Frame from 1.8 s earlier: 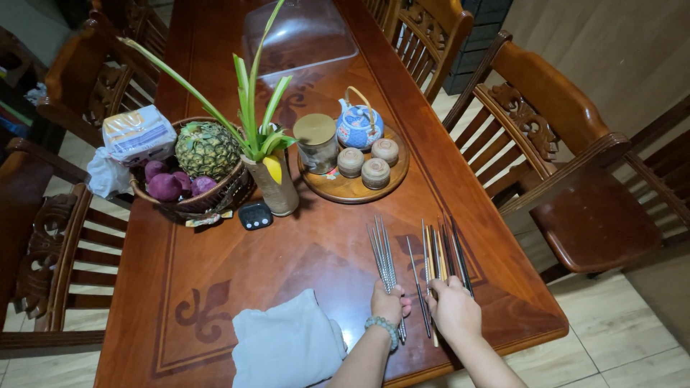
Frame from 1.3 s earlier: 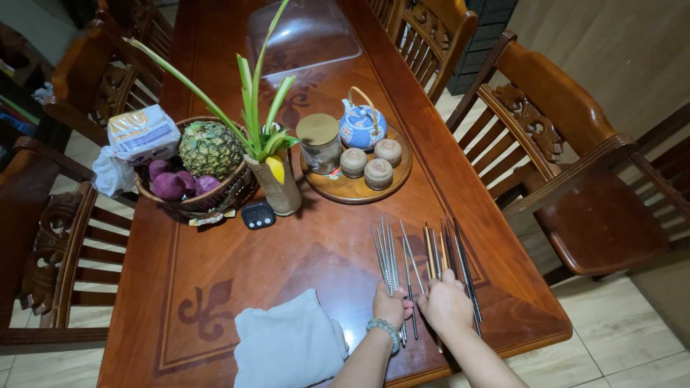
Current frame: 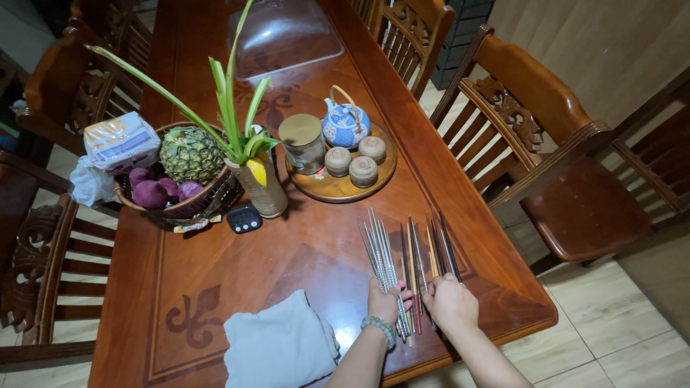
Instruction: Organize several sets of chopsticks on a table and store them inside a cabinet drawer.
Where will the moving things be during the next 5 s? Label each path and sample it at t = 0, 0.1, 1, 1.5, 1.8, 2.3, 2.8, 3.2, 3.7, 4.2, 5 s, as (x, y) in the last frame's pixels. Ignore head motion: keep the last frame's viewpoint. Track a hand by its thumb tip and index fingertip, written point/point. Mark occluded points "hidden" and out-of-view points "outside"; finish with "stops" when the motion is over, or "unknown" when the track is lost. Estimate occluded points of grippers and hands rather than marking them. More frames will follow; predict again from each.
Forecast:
bundle of silver metal chopsticks: (386, 272) (386, 271) (387, 276) (374, 262) (365, 270) (380, 264) (440, 286) (544, 360) outside outside outside
left hand: (397, 286)/(390, 274) (398, 286)/(391, 275) (396, 295)/(394, 275) (376, 300)/(375, 292) (365, 298)/(365, 283) (376, 307)/(379, 295) (419, 326)/(431, 318) outside outside outside outside
right hand: (425, 293)/(433, 294) (424, 292)/(433, 295) (392, 269)/(394, 263) (362, 257)/(358, 261) (351, 271)/(347, 274) (366, 267)/(360, 266) (440, 257)/(431, 253) (560, 334)/(539, 319) outside outside outside

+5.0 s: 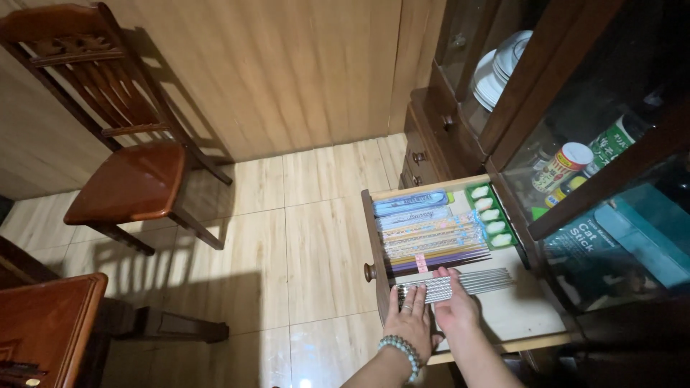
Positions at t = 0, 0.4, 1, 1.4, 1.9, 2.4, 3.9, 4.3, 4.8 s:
left hand: (441, 338)/(425, 299) (440, 341)/(422, 302) (437, 339)/(421, 304) (433, 340)/(420, 302) (427, 339)/(420, 303) (426, 342)/(427, 306) (419, 322)/(412, 297) (325, 308)/(314, 272) (187, 360)/(158, 344)
right hand: (457, 275)/(450, 270) (451, 279)/(444, 279) (465, 290)/(457, 291) (469, 296)/(461, 294) (458, 298)/(452, 299) (449, 304)/(441, 308) (437, 294)/(442, 270) (381, 270)/(375, 250) (194, 355)/(182, 347)

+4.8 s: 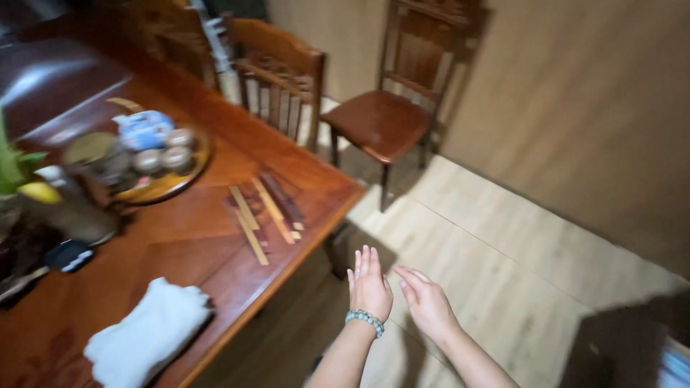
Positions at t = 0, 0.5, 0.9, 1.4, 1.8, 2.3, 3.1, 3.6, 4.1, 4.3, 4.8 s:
black-handled silver chopstick: hidden (238, 228) (232, 237) (234, 236) (294, 205) (414, 235) outside outside outside stops
black-handled silver chopstick: hidden (286, 202) (283, 205) (288, 203) (295, 206) (416, 235) outside outside outside stops
left hand: (382, 277)/(372, 249) (261, 254)/(256, 244) (245, 256)/(245, 252) (250, 247)/(230, 239) (309, 225)/(313, 216) (413, 258)/(416, 257) outside outside outside outside outside
right hand: (404, 281)/(397, 267) (308, 259)/(306, 254) (314, 234)/(320, 231) (316, 235)/(324, 235) (322, 239)/(324, 240) (427, 253)/(427, 251) outside outside outside outside outside

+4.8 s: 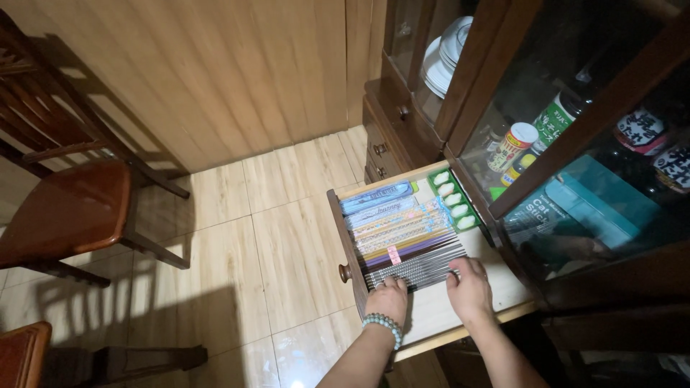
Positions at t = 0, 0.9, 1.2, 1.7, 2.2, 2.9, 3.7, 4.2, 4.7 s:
black-handled silver chopstick: (423, 281) (413, 268) stops
black-handled silver chopstick: (424, 285) (414, 271) stops
yellow wooden chopstick: outside outside outside outside outside outside outside (72, 374) (280, 279)
yellow wooden chopstick: outside outside outside outside outside outside outside (80, 368) (282, 281)
left hand: (396, 304)/(393, 288) (282, 294)/(284, 283) (167, 350)/(163, 341) outside outside outside outside (95, 356)/(101, 352) (288, 278)/(290, 280)
right hand: (451, 275)/(453, 265) (314, 270)/(308, 264) (201, 327)/(192, 325) outside outside outside outside (127, 377)/(134, 374) (314, 240)/(311, 232)

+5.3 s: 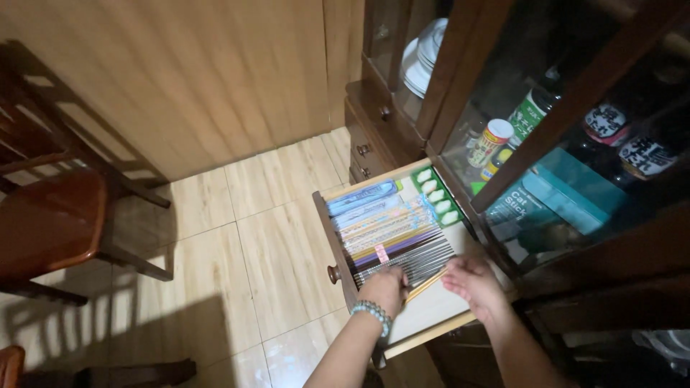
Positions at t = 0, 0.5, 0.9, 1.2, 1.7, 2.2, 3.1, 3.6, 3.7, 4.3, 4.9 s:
yellow wooden chopstick: (423, 286) (424, 282) (422, 280) (393, 279) stops
yellow wooden chopstick: (425, 288) (425, 284) (423, 282) (393, 281) stops
red-handled bamboo chopstick: outside outside outside outside outside outside outside outside outside outside (70, 373)
left hand: (404, 292)/(402, 284) (393, 298)/(394, 285) (394, 300)/(392, 287) (377, 282)/(379, 277) (250, 301)/(246, 299) outside outside outside outside outside (109, 372)/(111, 357)
right hand: (451, 265)/(451, 263) (440, 276)/(441, 275) (441, 275)/(444, 269) (426, 263)/(426, 257) (289, 274)/(287, 271) outside outside outside outside outside (124, 347)/(131, 345)

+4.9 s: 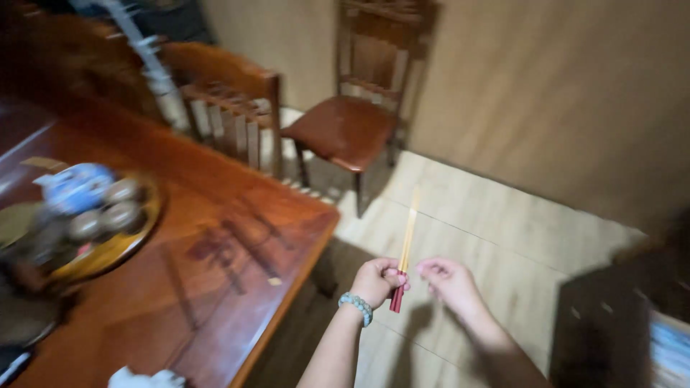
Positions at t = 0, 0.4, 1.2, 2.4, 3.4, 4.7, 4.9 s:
red-handled bamboo chopstick: (402, 262) (598, 347) outside outside hidden hidden hidden
red-handled bamboo chopstick: (405, 263) (602, 351) outside outside hidden hidden hidden
dark wooden chopstick: (264, 222) (264, 222) (264, 222) (264, 222) (264, 222) (262, 200) (256, 210)
dark wooden chopstick: (179, 289) (179, 289) (179, 289) (179, 289) (179, 289) (203, 225) (204, 220)
left hand: (403, 278)/(406, 269) (554, 358)/(565, 356) outside outside (349, 258)/(344, 257) (250, 242)/(245, 238) (261, 241)/(249, 241)
right hand: (419, 271)/(417, 271) (656, 336)/(644, 324) outside outside (397, 266)/(398, 264) (312, 227)/(315, 225) (306, 236)/(308, 233)

